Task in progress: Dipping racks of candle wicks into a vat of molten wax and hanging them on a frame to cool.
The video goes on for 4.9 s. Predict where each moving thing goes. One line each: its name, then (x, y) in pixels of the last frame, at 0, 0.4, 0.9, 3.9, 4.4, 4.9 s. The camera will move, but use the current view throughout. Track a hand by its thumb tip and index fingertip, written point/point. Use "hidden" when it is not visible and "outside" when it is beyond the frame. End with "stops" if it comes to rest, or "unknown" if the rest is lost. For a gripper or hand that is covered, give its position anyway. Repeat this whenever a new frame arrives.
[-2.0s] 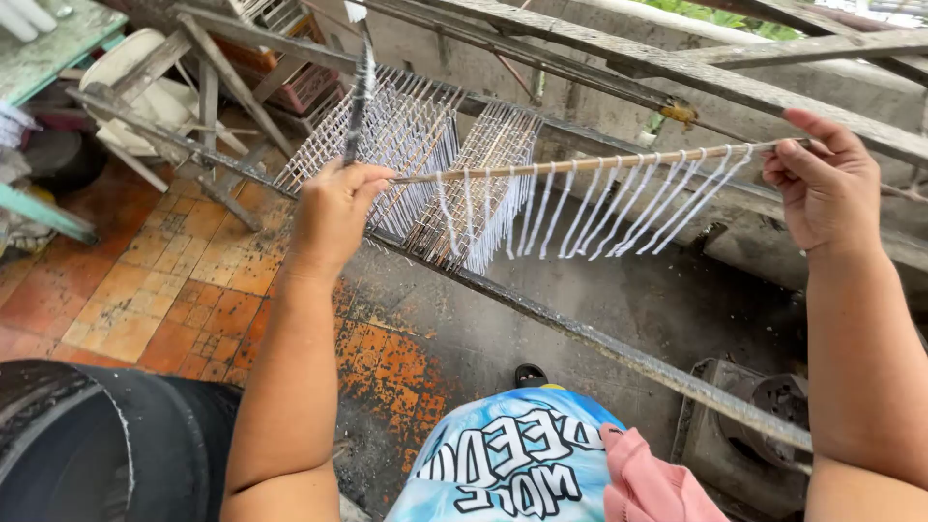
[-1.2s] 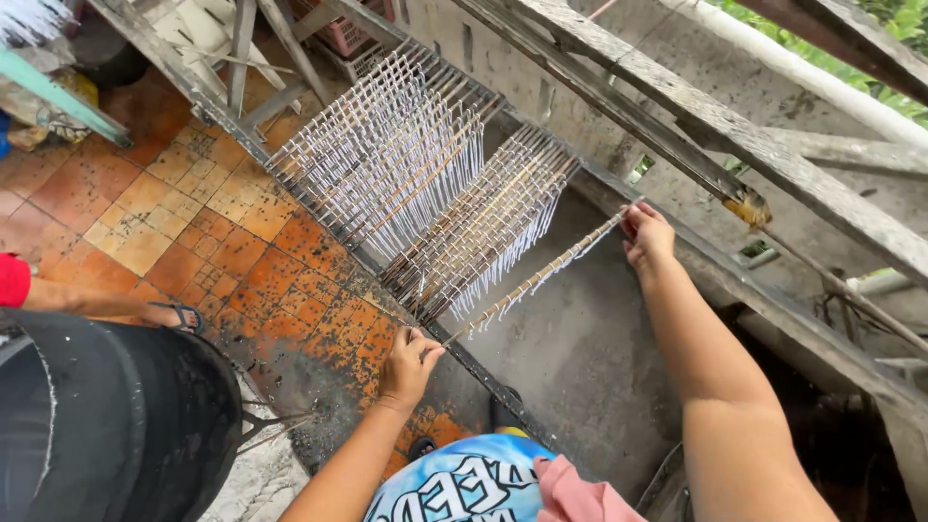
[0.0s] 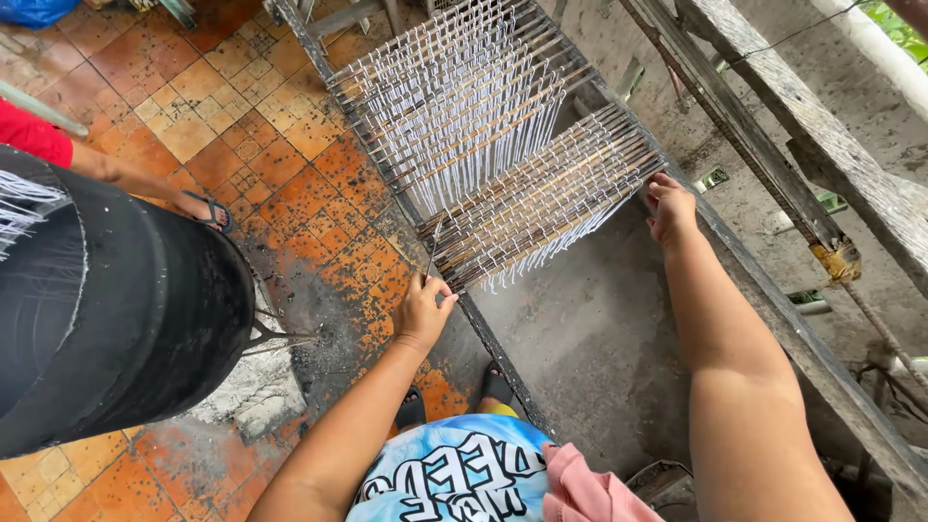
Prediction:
knife with dark handle: (431, 257) (392, 271) (268, 372) (155, 72) outside outside
left hand: (457, 300)/(445, 296) (422, 308)/(413, 306) (299, 414)/(293, 412) (155, 86)/(163, 88) (113, 8)/(119, 13) outside
right hand: (650, 181)/(659, 170) (674, 203)/(686, 186) (530, 508)/(507, 488) unknown

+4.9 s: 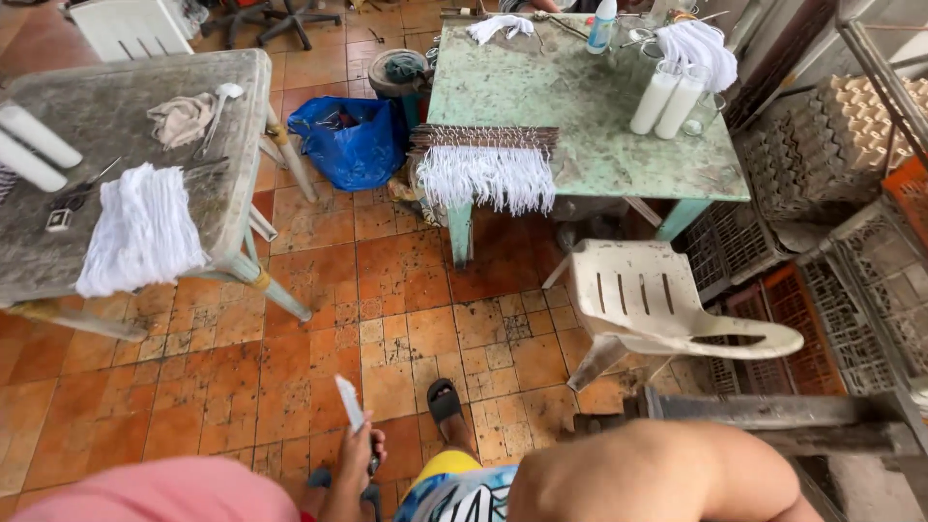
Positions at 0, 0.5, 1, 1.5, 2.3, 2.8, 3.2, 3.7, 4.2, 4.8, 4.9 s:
knife with dark handle: (354, 410) (354, 244) (409, 151) (406, 137) (411, 137) (399, 129) (389, 191) (394, 134) stops
bundle of wooden rods with white wicks: (484, 144) (484, 144) (484, 144) (484, 144) (496, 143) (491, 149) (492, 213) (486, 158) stops
left hand: (370, 417)/(374, 407) (373, 242)/(381, 247) (423, 150)/(425, 153) (420, 141)/(418, 142) (421, 143)/(418, 146) (415, 132)/(417, 136) (411, 197)/(412, 199) (411, 137)/(408, 140) stops
right hand: (649, 477)/(608, 460) (513, 236)/(508, 231) (561, 136)/(561, 142) (577, 124)/(574, 139) (576, 119)/(569, 139) (566, 143)/(569, 144) (578, 205)/(577, 209) (559, 153)/(563, 154) (559, 146)/(562, 145) stops

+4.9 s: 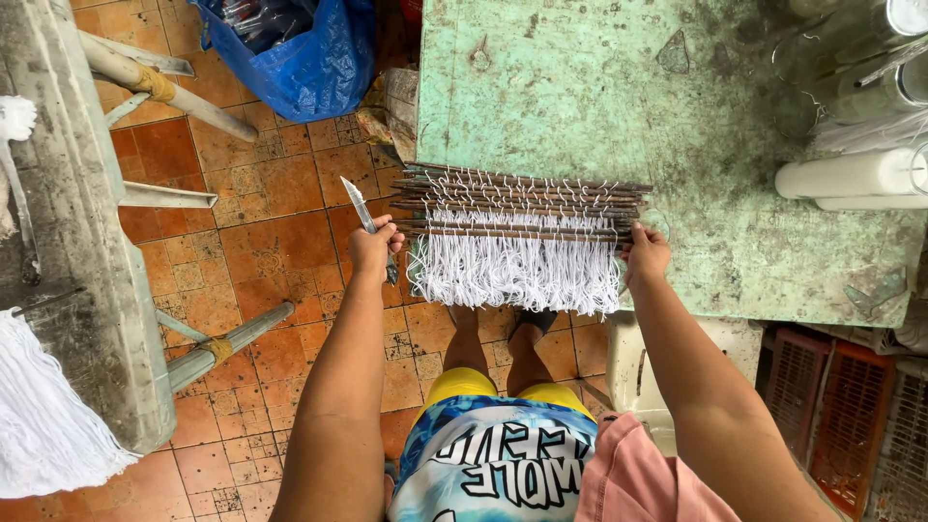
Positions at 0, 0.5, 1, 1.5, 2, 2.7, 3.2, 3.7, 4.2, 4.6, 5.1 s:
knife with dark handle: (362, 212) (357, 212) (363, 207) (364, 232) (361, 317) (458, 408) (570, 517) outside outside outside outside
bundle of wooden rods with white wicks: (516, 231) (514, 231) (511, 228) (522, 250) (519, 355) outside outside outside outside outside outside
left hand: (393, 224)/(389, 218) (389, 218)/(382, 210) (390, 217)/(386, 208) (398, 246)/(393, 237) (388, 343)/(389, 332) (450, 446)/(451, 430) outside/(541, 521) outside outside outside outside
right hand: (637, 221)/(636, 226) (635, 219)/(634, 220) (631, 217)/(629, 218) (647, 241)/(648, 244) (648, 348)/(648, 348) outside outside outside outside outside outside

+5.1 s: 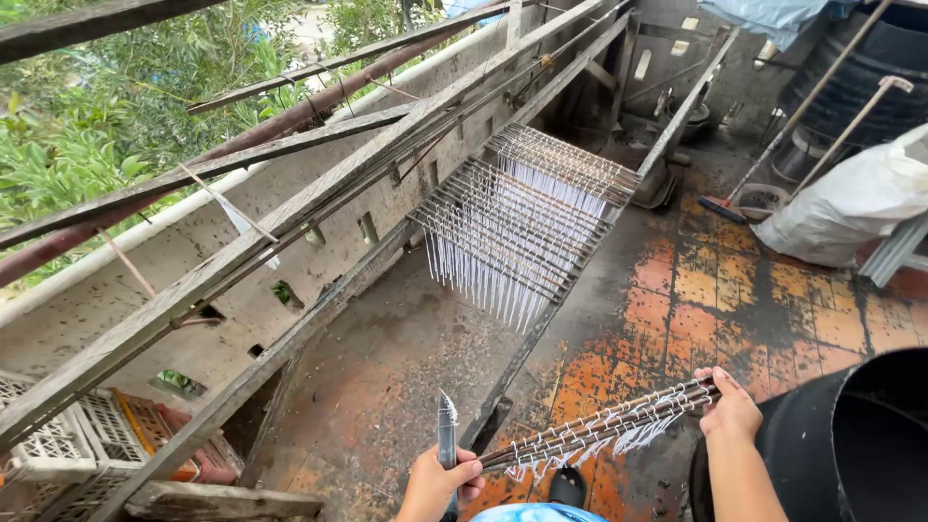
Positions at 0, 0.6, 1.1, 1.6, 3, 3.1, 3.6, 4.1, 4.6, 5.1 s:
knife with dark handle: (447, 438) (532, 342) (562, 272) (630, 214) (724, 98) (717, 98) (693, 84) (666, 97) (546, 25) (532, 34)
bundle of wooden rods with white wicks: (597, 428) (669, 325) (696, 276) (748, 224) (816, 139) (808, 138) (764, 124) (744, 143) (737, 171) (739, 172)
left hand: (480, 464)/(474, 462) (565, 361)/(557, 361) (592, 290)/(585, 289) (657, 229)/(651, 229) (741, 113)/(736, 113) (733, 111)/(729, 112) (703, 90)/(697, 97) (673, 100)/(670, 110) (547, 33)/(538, 33) (531, 32)/(525, 34)
right hand: (716, 369)/(716, 369) (770, 276)/(770, 274) (808, 241)/(808, 240) (847, 205)/(850, 205) (908, 160)/(909, 158) (893, 157)/(894, 156) (839, 142)/(837, 140) (819, 166)/(815, 161) (827, 162)/(819, 159) (830, 160)/(824, 159)

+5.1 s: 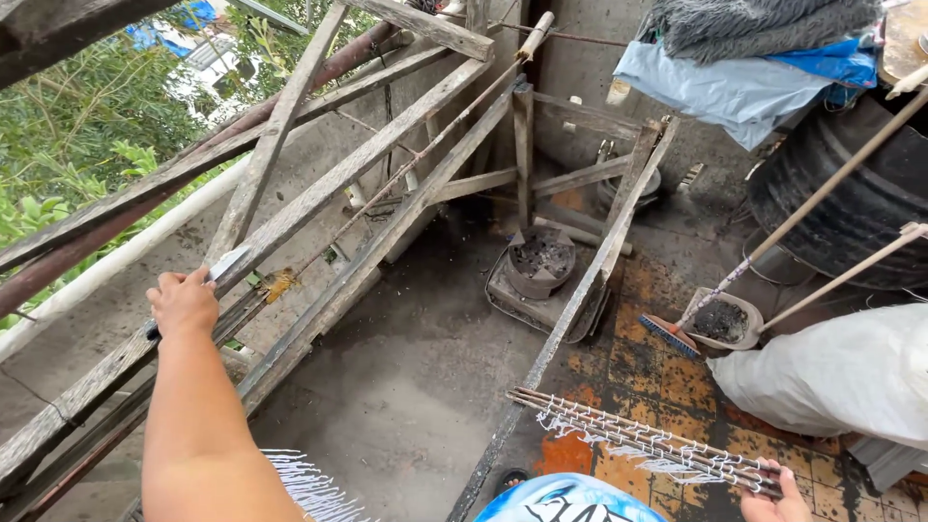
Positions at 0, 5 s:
bundle of wooden rods with white wicks: (644, 439) outside
left hand: (206, 277)/(208, 270) outside
right hand: (792, 474)/(782, 466) outside

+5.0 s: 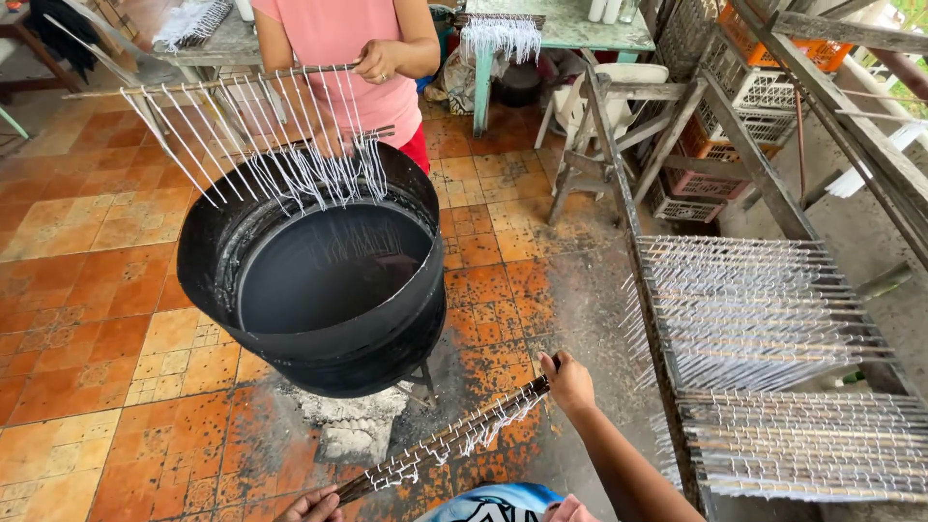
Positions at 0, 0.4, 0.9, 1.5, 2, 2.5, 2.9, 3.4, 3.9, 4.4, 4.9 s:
bundle of wooden rods with white wicks: (447, 439) (458, 413) (451, 373) (278, 165) (278, 231) (313, 251) (322, 242) (324, 248) (320, 242) (293, 196) (339, 282)
left hand: (335, 497)/(338, 488) (351, 467)/(355, 463) (329, 428)/(329, 422) (80, 201)/(79, 200) (144, 258)/(146, 256) (214, 282)/(219, 277) (237, 267)/(240, 266) (249, 272)/(252, 270) (237, 267)/(239, 265) (197, 224)/(201, 219) (259, 309)/(261, 307)
right hand: (540, 353)/(556, 375) (552, 329)/(565, 352) (555, 290)/(564, 312) (424, 93)/(447, 114) (378, 180)/(404, 198) (392, 206)/(406, 219) (384, 202)/(400, 213) (385, 207)/(396, 213) (384, 201)/(394, 208) (370, 149)/(381, 160) (407, 236)/(417, 243)

